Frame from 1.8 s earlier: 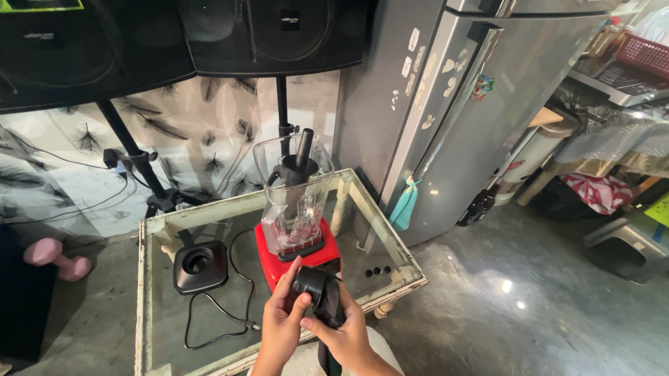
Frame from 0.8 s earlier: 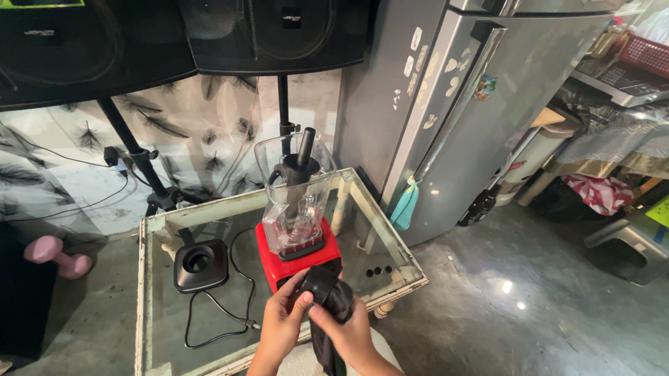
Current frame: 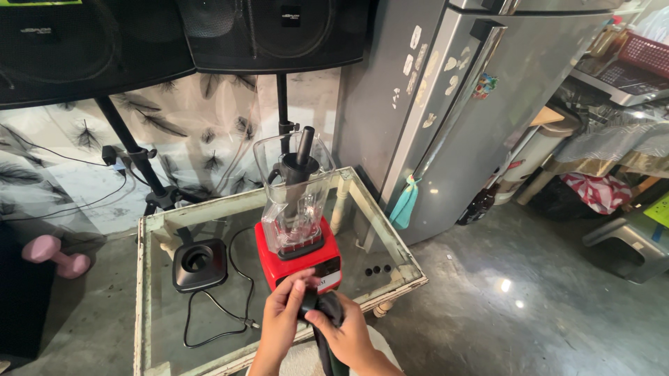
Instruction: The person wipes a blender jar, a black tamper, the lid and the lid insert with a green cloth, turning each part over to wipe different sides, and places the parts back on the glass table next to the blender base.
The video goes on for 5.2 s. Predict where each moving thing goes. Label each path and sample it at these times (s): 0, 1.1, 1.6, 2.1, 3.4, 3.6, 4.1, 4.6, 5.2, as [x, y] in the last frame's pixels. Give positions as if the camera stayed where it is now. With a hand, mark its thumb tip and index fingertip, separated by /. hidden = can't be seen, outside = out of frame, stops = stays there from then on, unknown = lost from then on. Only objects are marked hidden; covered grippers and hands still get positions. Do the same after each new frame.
black round lid insert cap: [309, 301] [303, 296] [307, 301] [310, 293] [276, 249] [274, 202] [274, 170] [286, 196] [297, 222]
dark green cloth: [330, 319] [317, 334] [326, 341] [328, 330] [346, 298] [341, 298] stops
left hand: [300, 283]/[310, 272] [305, 279]/[301, 283] [310, 284]/[305, 285] [311, 291]/[308, 276] [275, 263]/[247, 253] [273, 211]/[231, 192] [277, 175]/[270, 132] [283, 174]/[286, 143] [220, 214]/[212, 199]
right hand: [308, 314]/[314, 306] [306, 330]/[305, 308] [325, 320]/[314, 306] [317, 313]/[316, 301] [328, 295]/[338, 284] [325, 302]/[336, 292] [328, 305]/[338, 296] [325, 307]/[337, 298] [327, 303]/[335, 292]

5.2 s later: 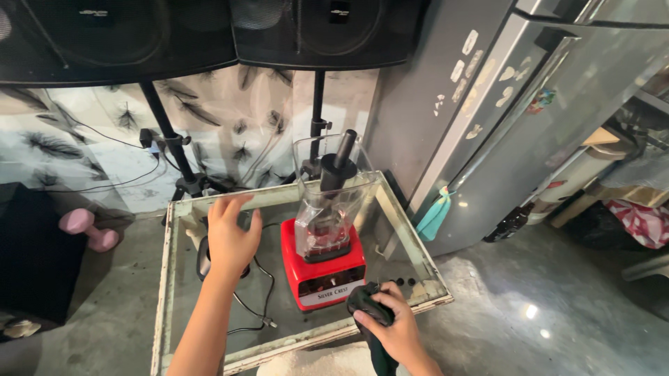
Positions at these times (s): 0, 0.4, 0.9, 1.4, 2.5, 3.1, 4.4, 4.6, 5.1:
dark green cloth: [371, 313] [361, 311] [350, 303] [341, 305] [354, 309] [372, 314] [406, 295] [393, 300] [382, 311]
black square blender lid: [209, 258] [220, 253] [223, 254] [226, 268] [321, 297] [336, 297] [373, 314] [368, 316] [363, 314]
left hand: [257, 213]/[251, 197] [245, 270]/[232, 245] [227, 278]/[228, 255] [253, 295]/[232, 273] [363, 342]/[356, 313] [358, 346]/[362, 321] [339, 311]/[350, 293] [345, 317]/[356, 298] [340, 321]/[355, 303]
right hand: [357, 316]/[366, 305] [357, 314]/[359, 298] [360, 299]/[359, 288] [354, 302]/[350, 297] [352, 346]/[351, 312] [371, 319]/[377, 282] [429, 280]/[419, 265] [412, 288]/[416, 261] [386, 307]/[391, 274]

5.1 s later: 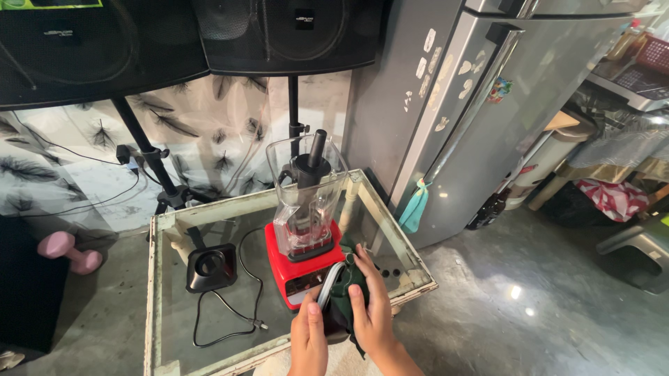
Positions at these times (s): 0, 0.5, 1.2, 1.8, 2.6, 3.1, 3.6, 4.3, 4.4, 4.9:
dark green cloth: [349, 290] [337, 270] [343, 292] [340, 276] [341, 266] [354, 292] stops
black square blender lid: [331, 295] [321, 283] [331, 294] [310, 299] [318, 297] [329, 297] [323, 282] [313, 273] [311, 272] [316, 276]
left hand: [312, 304]/[328, 288] [310, 291]/[324, 278] [320, 311]/[329, 290] [278, 300]/[315, 282] [285, 304]/[319, 290] [295, 297]/[315, 301] [287, 287]/[318, 287] [295, 288]/[317, 274] [295, 286]/[316, 275] [285, 286]/[316, 280]
right hand: [353, 286]/[357, 256] [329, 307]/[330, 275] [349, 265]/[344, 246] [319, 316]/[315, 291] [327, 286]/[322, 264] [363, 269]/[355, 250] [341, 313]/[363, 277] [330, 332]/[336, 319] [329, 332]/[334, 318] [340, 321]/[349, 299]

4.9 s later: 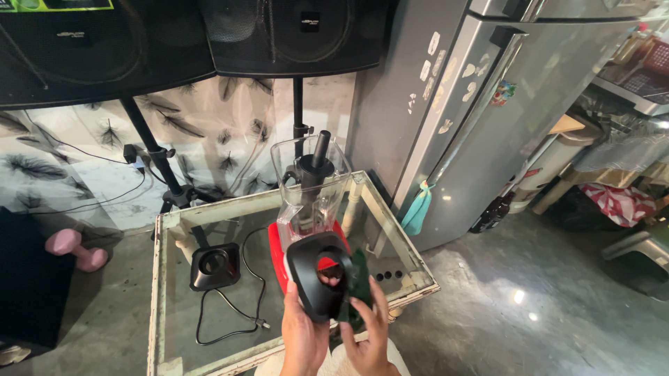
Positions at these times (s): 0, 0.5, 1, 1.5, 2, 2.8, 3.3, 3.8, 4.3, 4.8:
dark green cloth: [356, 288] [351, 295] [343, 297] [352, 271] [326, 279] [338, 278] [352, 277] [357, 282] [345, 287] [339, 285]
black square blender lid: [319, 275] [318, 275] [320, 272] [332, 287] [309, 271] [322, 291] [328, 300] [319, 293] [312, 282] [315, 270]
left hand: [288, 285]/[319, 279] [287, 285]/[320, 278] [310, 290]/[329, 276] [331, 305]/[339, 283] [301, 294]/[319, 280] [307, 297]/[327, 283] [304, 295]/[330, 298] [276, 291]/[298, 281] [278, 287]/[302, 275] [296, 291]/[326, 288]
right hand: [342, 320]/[352, 298] [349, 325]/[347, 306] [344, 326]/[339, 307] [356, 289]/[347, 271] [338, 314]/[330, 298] [344, 301]/[336, 280] [357, 282]/[349, 264] [361, 293]/[357, 270] [343, 324]/[337, 305] [337, 325]/[323, 306]

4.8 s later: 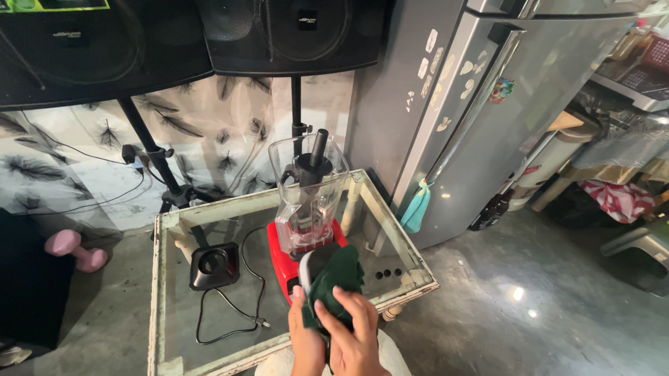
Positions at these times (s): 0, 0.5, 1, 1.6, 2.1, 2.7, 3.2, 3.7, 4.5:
dark green cloth: [337, 284] [343, 272] [350, 283] [348, 287] [352, 332] [323, 279] [327, 261] [318, 264] [352, 251]
black square blender lid: [313, 269] [333, 303] [322, 304] [313, 290] [319, 289] [291, 287] [299, 298] [297, 296] [313, 284]
left hand: [294, 291]/[324, 287] [313, 303]/[338, 299] [281, 315]/[323, 292] [299, 301]/[303, 281] [324, 300]/[323, 299] [275, 290]/[292, 284] [271, 288]/[289, 279] [277, 284]/[294, 278] [326, 296]/[320, 288]
right hand: [334, 324]/[320, 305] [354, 282]/[344, 263] [353, 293]/[356, 265] [335, 321]/[334, 299] [347, 287]/[339, 284] [322, 326]/[317, 300] [339, 291]/[322, 280] [331, 300]/[317, 286] [346, 292]/[346, 273]

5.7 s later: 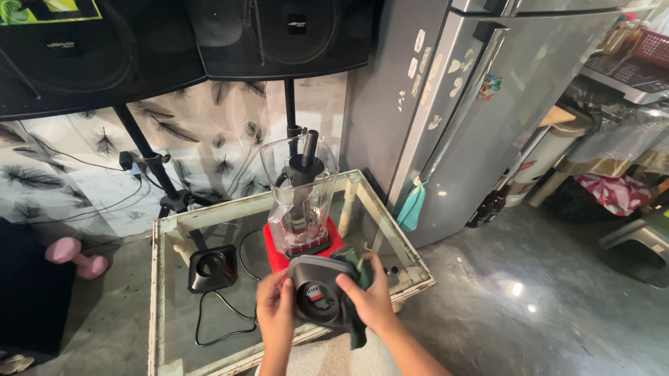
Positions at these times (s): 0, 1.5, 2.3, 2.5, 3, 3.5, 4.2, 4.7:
dark green cloth: [359, 287] [326, 311] [334, 318] [335, 317] [344, 314] [334, 323] [329, 320] [333, 324]
black square blender lid: [322, 292] [313, 287] [314, 293] [317, 290] [325, 279] stops
left hand: [286, 282]/[287, 270] [288, 292]/[309, 276] [290, 284]/[318, 286] [291, 282]/[321, 286] [313, 293]/[319, 275] [295, 288]/[314, 273] [286, 290]/[316, 279] [293, 287]/[319, 275]
right hand: [339, 277]/[350, 258] [327, 334]/[322, 312] [325, 350]/[326, 321] [325, 342]/[331, 322] [326, 314]/[336, 300] [327, 350]/[329, 312] [324, 334]/[324, 307] [321, 344]/[321, 312]

